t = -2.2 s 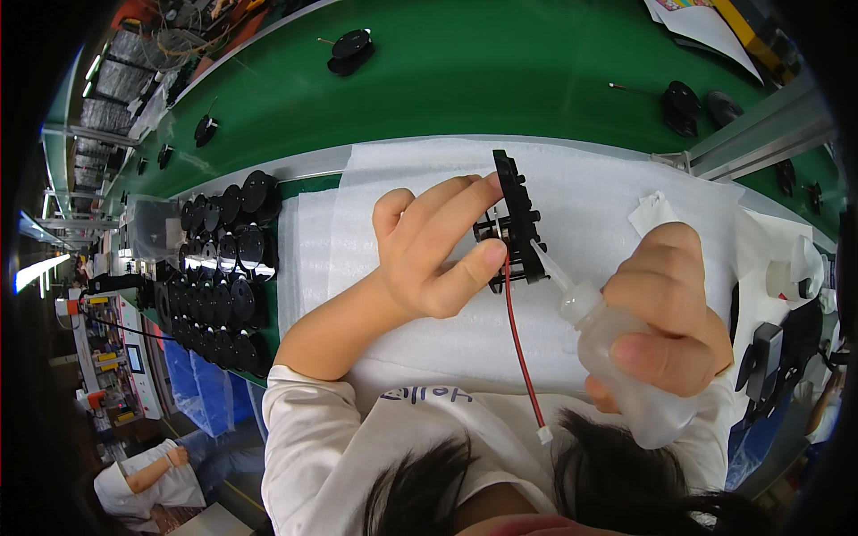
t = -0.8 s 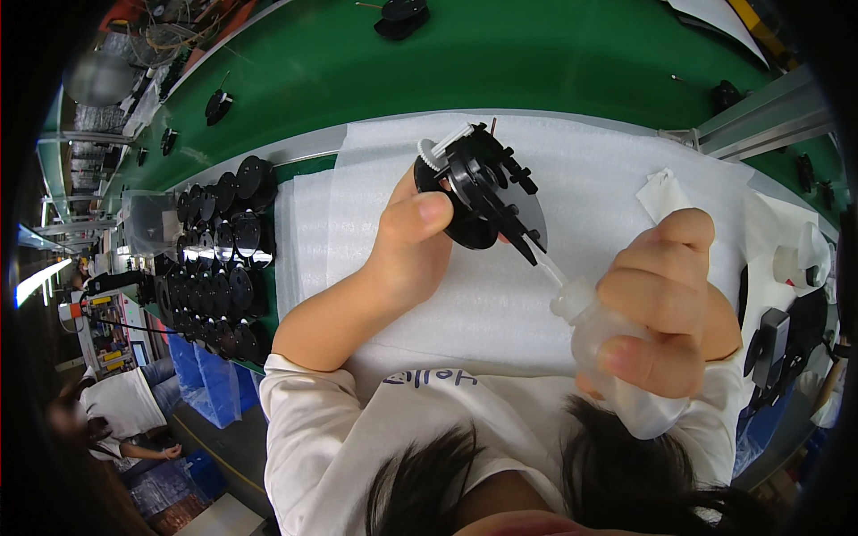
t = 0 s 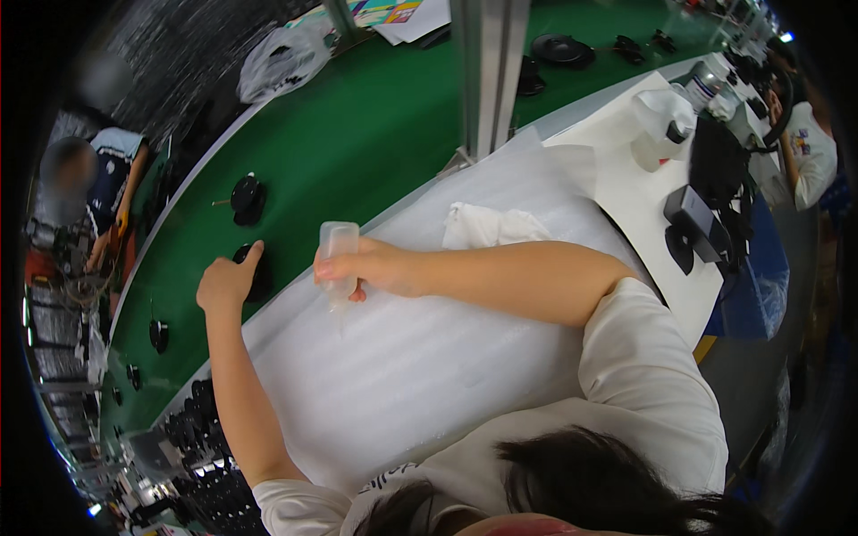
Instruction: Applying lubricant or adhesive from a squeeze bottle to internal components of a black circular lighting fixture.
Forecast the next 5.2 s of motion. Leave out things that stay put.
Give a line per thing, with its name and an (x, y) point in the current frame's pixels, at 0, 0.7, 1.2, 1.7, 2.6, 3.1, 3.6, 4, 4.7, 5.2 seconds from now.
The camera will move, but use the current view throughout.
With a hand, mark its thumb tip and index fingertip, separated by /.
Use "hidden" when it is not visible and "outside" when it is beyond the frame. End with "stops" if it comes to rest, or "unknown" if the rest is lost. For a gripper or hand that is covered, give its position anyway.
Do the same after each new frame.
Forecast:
translucent squeeze bottle: (339, 261) (332, 247) (331, 248) (382, 289) (409, 401) (423, 407) (415, 413) (424, 409) (391, 234) (391, 236)
black circular fixture with wire: (253, 272) (300, 235) stops
black circular fixture with wire: (247, 198) (263, 171) (255, 170) (243, 301) (339, 321) (340, 317) (329, 333) (300, 330) (270, 252) (270, 252)
black circular fixture with wire: (158, 335) (158, 335) (158, 335) (158, 335) (158, 335) (158, 335) (158, 335) (158, 335) (181, 280) (205, 238)
left hand: (261, 249)/(227, 271) (268, 181)/(248, 177) (280, 174)/(244, 170) (268, 310)/(205, 307) (326, 344)/(317, 353) (361, 344)/(285, 316) (364, 377)/(294, 321) (291, 355)/(294, 292) (257, 215)/(224, 226) (253, 225)/(208, 222)
right hand: (319, 271)/(325, 282) (315, 251)/(322, 268) (314, 255)/(321, 270) (353, 350)/(334, 289) (413, 424)/(373, 395) (428, 439)/(402, 405) (426, 448)/(401, 416) (429, 436)/(405, 413) (385, 233)/(370, 225) (388, 241)/(372, 224)

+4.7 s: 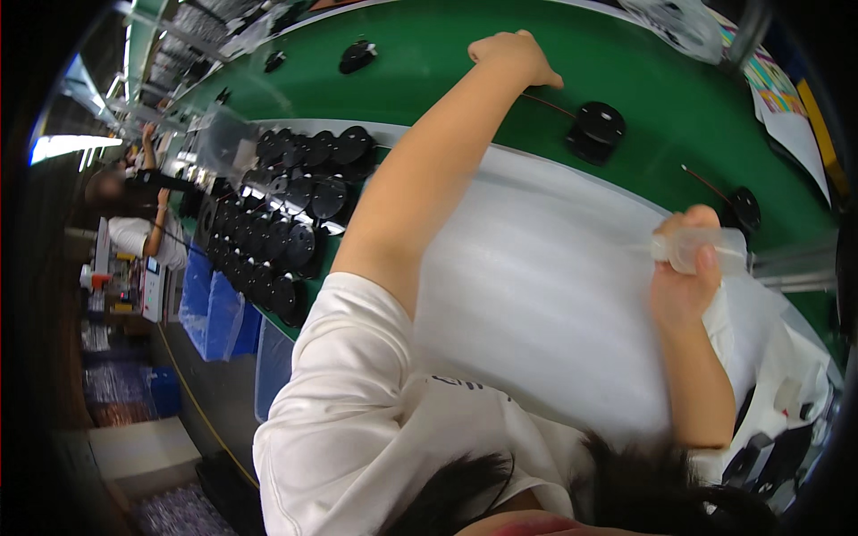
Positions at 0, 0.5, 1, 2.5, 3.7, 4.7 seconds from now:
translucent squeeze bottle: (700, 251) (710, 258) (742, 378) (671, 414) (686, 225) (683, 219)
black circular fixture with wire: (526, 50) (546, 48) (616, 193) (632, 244) (554, 115) (597, 125)
black circular fixture with wire: (357, 56) (357, 56) (357, 56) (357, 56) (357, 56) (511, 53)
left hand: (562, 81)/(518, 53) (570, 87)/(525, 37) (583, 223)/(597, 176) (594, 300)/(590, 194) (580, 112)/(523, 85) (527, 81)/(496, 51)
right hand: (709, 251)/(684, 220) (716, 264)/(697, 227) (706, 430)/(766, 340) (619, 440)/(687, 412) (702, 214)/(668, 203) (699, 203)/(667, 198)

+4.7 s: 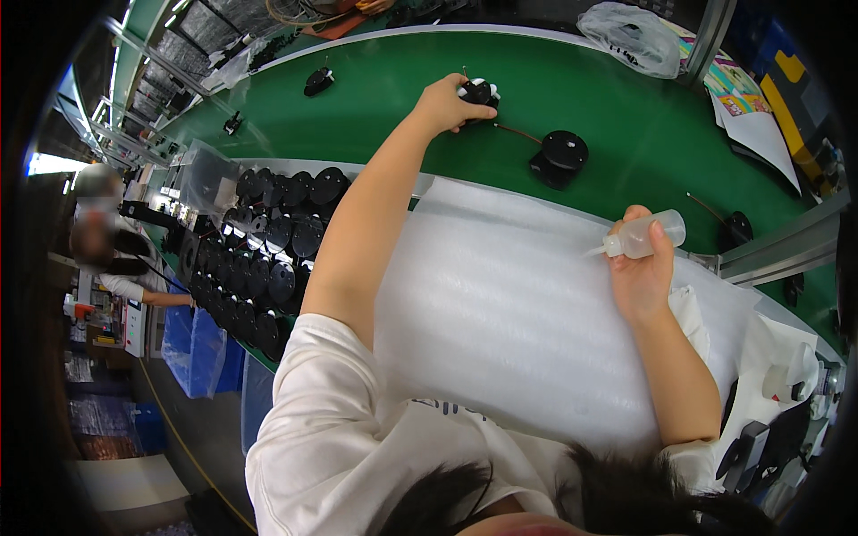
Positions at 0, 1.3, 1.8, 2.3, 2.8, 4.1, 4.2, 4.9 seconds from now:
translucent squeeze bottle: (646, 236) (658, 386) (643, 399) (631, 399) (638, 395) (626, 245) (628, 248) (622, 239)
black circular fixture with wire: (479, 94) (596, 273) (578, 261) (564, 261) (555, 234) (526, 142) stops
black circular fixture with wire: (319, 82) (319, 82) (319, 82) (319, 82) (319, 82) (430, 73) (432, 76) (448, 91)
left hand: (496, 118)/(467, 89) (550, 299)/(570, 251) (558, 298)/(562, 234) (561, 313)/(545, 224) (563, 273)/(563, 234) (440, 96)/(411, 65) (442, 88)/(407, 66) (455, 93)/(423, 71)
right hand: (660, 219)/(629, 219) (610, 388)/(667, 353) (603, 407)/(651, 382) (596, 419)/(641, 391) (601, 401)/(641, 373) (651, 225)/(606, 242) (651, 224)/(610, 241) (642, 217)/(612, 228)

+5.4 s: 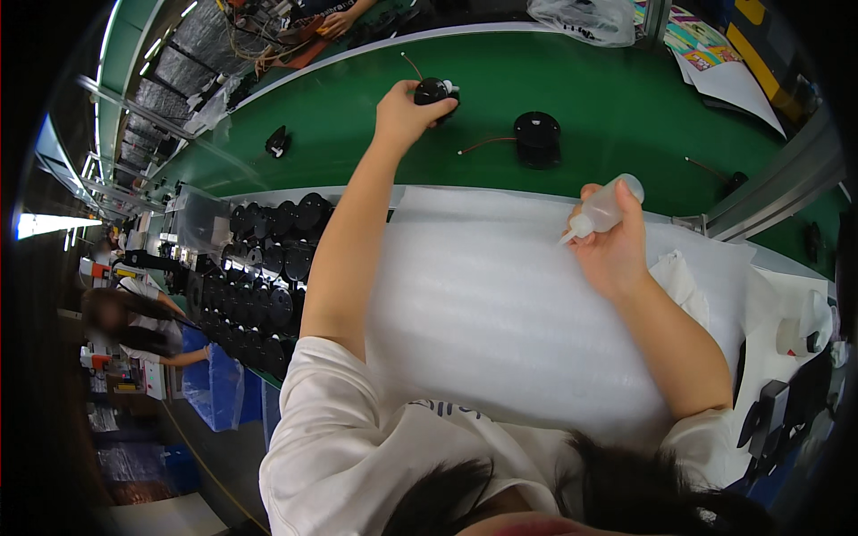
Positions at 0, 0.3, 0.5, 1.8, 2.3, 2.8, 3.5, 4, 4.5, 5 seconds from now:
translucent squeeze bottle: (606, 208) (693, 228) (688, 313) (631, 397) (622, 383) (622, 379) (630, 249) (632, 235) (629, 249) (628, 248)
black circular fixture with wire: (434, 98) (509, 167) (543, 225) (539, 259) (535, 254) (520, 233) (476, 123) (673, 158) stops
black circular fixture with wire: (277, 141) (277, 141) (277, 141) (277, 141) (277, 141) (277, 141) (277, 141) (370, 120) (408, 141) (403, 140)
left hand: (452, 105)/(420, 90) (521, 213)/(481, 142) (526, 238)/(535, 212) (539, 303)/(519, 216) (541, 310)/(521, 214) (500, 212)/(548, 227) (493, 124)/(449, 116) (338, 140)/(339, 132) (378, 122)/(371, 132) (424, 131)/(390, 129)
right hand: (624, 180)/(593, 194) (722, 219)/(670, 186) (681, 368)/(700, 252) (580, 424)/(631, 377) (584, 420)/(632, 370) (593, 393)/(631, 355) (621, 259)/(612, 222) (623, 244)/(610, 213) (615, 257)/(612, 221) (609, 259)/(610, 220)

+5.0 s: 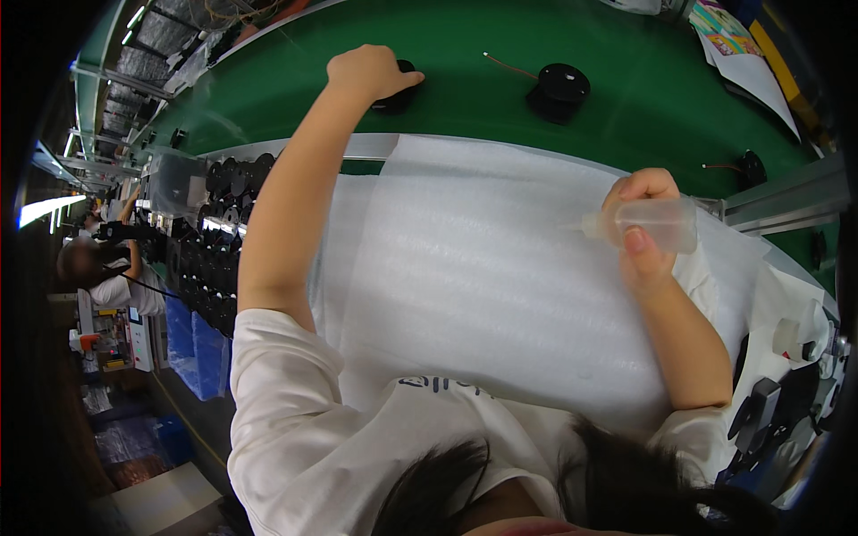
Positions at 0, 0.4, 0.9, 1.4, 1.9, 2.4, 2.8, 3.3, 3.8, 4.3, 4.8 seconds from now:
translucent squeeze bottle: (650, 226) (687, 304) (690, 375) (670, 372) (646, 397) (645, 385) (639, 379) (609, 176) (550, 150) (559, 185) (568, 227)
black circular fixture with wire: (395, 86) (537, 85) (589, 224) (581, 225) (562, 210) (552, 217) (542, 187) (432, 66) (628, 102) stops
left hand: (418, 79)/(380, 77) (528, 134)/(506, 69) (543, 290)/(549, 268) (544, 288)/(546, 260) (560, 263)/(553, 169) (553, 289)/(526, 166) (527, 204)/(509, 153) (441, 71)/(411, 49) (294, 63)/(386, 10) (422, 62)/(424, 59) (438, 66)/(436, 59)
right hand: (631, 237)/(629, 192) (631, 349)/(694, 258) (641, 418)/(723, 354) (631, 379)/(696, 346) (615, 419)/(666, 397) (614, 410)/(664, 381) (613, 390)/(652, 373) (581, 195)/(605, 135) (539, 201)/(555, 149) (591, 238)/(609, 152) (736, 521)/(745, 488)

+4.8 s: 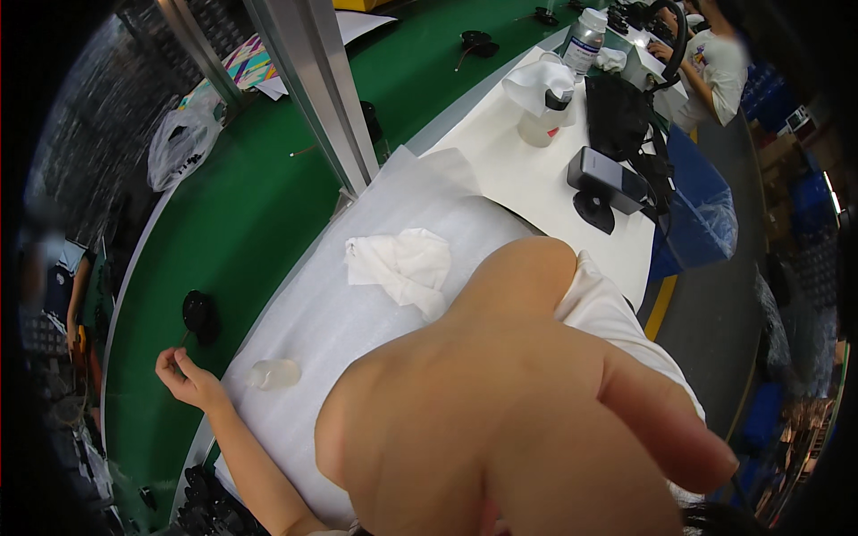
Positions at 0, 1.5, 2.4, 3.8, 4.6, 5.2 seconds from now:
black circular fixture with wire: hidden hidden hidden (751, 168) (633, 118) (660, 124)
left hand: (175, 354)/(170, 350) (179, 352)/(177, 350) (188, 340)/(186, 340) (196, 320)/(192, 323) (192, 331)/(187, 332) (189, 328)/(183, 329)
right hand: (505, 467)/(387, 476) (635, 503)/outside (518, 502)/(454, 481) (453, 472)/(441, 456) (627, 112)/(629, 108) (666, 118)/(666, 127)

